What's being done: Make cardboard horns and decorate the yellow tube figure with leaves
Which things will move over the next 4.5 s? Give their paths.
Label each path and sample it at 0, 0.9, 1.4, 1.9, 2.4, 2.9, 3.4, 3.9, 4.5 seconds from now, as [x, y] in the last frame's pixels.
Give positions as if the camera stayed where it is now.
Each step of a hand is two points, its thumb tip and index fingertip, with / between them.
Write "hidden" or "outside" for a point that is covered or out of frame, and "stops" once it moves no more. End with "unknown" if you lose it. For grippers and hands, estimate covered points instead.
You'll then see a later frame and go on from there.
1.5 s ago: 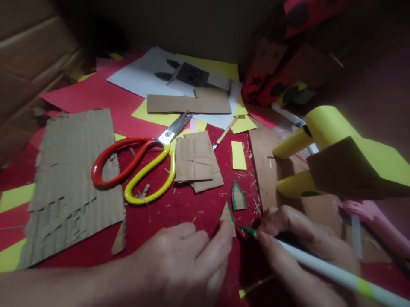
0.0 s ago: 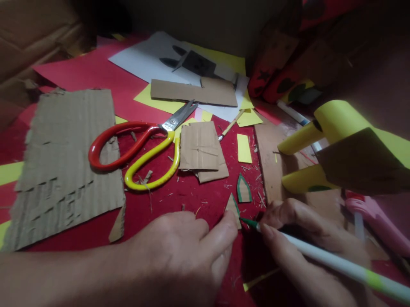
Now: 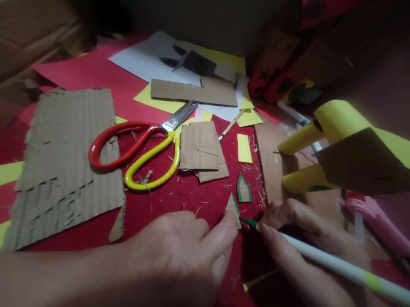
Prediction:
white marker with green tip: [327, 258] [326, 260] [326, 260] [325, 252] [324, 252] [324, 256] [323, 252] stops
left hand: [211, 248]/[234, 229] [217, 270]/[231, 235] [219, 272]/[231, 234] [214, 273]/[231, 234] [216, 274]/[231, 235] [213, 261]/[231, 234] [213, 269]/[233, 233] [215, 266]/[229, 237] [211, 268]/[227, 238]
right hand: [264, 223]/[270, 243] [261, 226]/[267, 244] [265, 227]/[272, 251] [265, 227]/[272, 247] [265, 223]/[273, 242] [268, 226]/[275, 249] [266, 223]/[273, 245] [266, 223]/[271, 243] [264, 221]/[268, 238]

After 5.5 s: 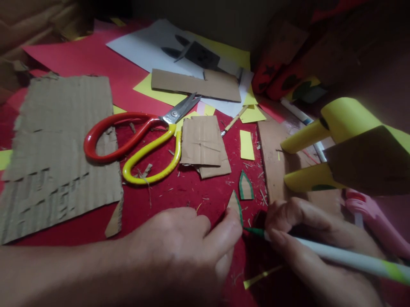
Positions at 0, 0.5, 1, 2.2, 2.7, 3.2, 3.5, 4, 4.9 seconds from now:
left hand: [212, 259]/[233, 231] [214, 262]/[232, 232] [213, 264]/[233, 230] [218, 258]/[233, 231] [218, 258]/[230, 231] [219, 263]/[234, 231] [218, 261]/[233, 230] [221, 262]/[234, 229] [226, 266]/[233, 228]
right hand: [267, 224]/[276, 247] [269, 222]/[274, 246] [268, 223]/[274, 245] [267, 221]/[275, 237] [267, 222]/[276, 242] [260, 218]/[270, 237] [260, 216]/[267, 232] stops

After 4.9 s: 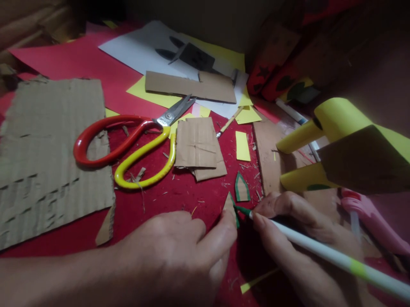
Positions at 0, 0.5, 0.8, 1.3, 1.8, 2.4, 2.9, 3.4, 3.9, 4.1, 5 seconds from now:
white marker with green tip: [322, 251] [324, 255] [323, 251] [323, 247] [323, 249] [319, 247] [316, 244] [311, 240] [312, 235] [310, 237] [305, 238]
left hand: [223, 271]/[230, 231] [221, 273]/[230, 233] [224, 277]/[232, 233] [221, 268]/[230, 233] [217, 266]/[231, 231] [218, 264]/[233, 229] [217, 263]/[235, 227] [217, 251]/[231, 230] [218, 247]/[226, 237] [219, 246]/[229, 234] [222, 249]/[228, 234]
right hand: [256, 215]/[263, 233] [261, 217]/[265, 237] [257, 214]/[262, 233] [256, 211]/[259, 222] [256, 214]/[259, 227] [250, 211]/[255, 221] [250, 207]/[254, 217] [246, 205]/[250, 212] [247, 205]/[250, 209] [246, 205]/[250, 211] [247, 209]/[250, 216]

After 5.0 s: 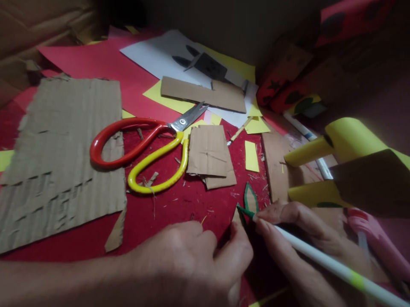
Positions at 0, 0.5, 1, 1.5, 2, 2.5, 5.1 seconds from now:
left hand: [233, 264]/[235, 246] [230, 263]/[234, 246] [225, 260]/[234, 245] [226, 263]/[235, 248] [223, 266]/[237, 244] [225, 265]/[239, 243] [239, 263]/[239, 229]

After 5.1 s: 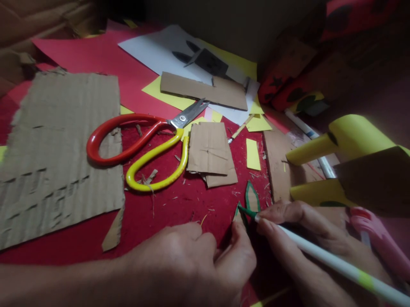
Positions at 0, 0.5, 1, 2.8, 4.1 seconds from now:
left hand: [241, 263]/[241, 228] [244, 270]/[242, 231] [241, 271]/[240, 231] [223, 256]/[240, 233] unknown

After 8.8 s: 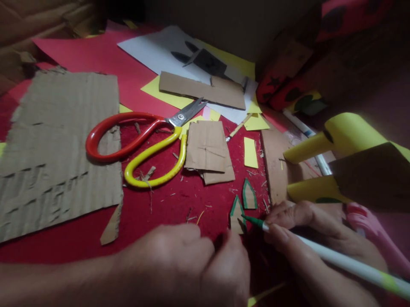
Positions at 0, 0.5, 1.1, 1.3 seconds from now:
white marker with green tip: [328, 253] [349, 255] [340, 240] [342, 241]
left hand: [228, 272]/[236, 260] [221, 195]/[226, 212] [235, 190]/[241, 201] [234, 196]/[236, 205]

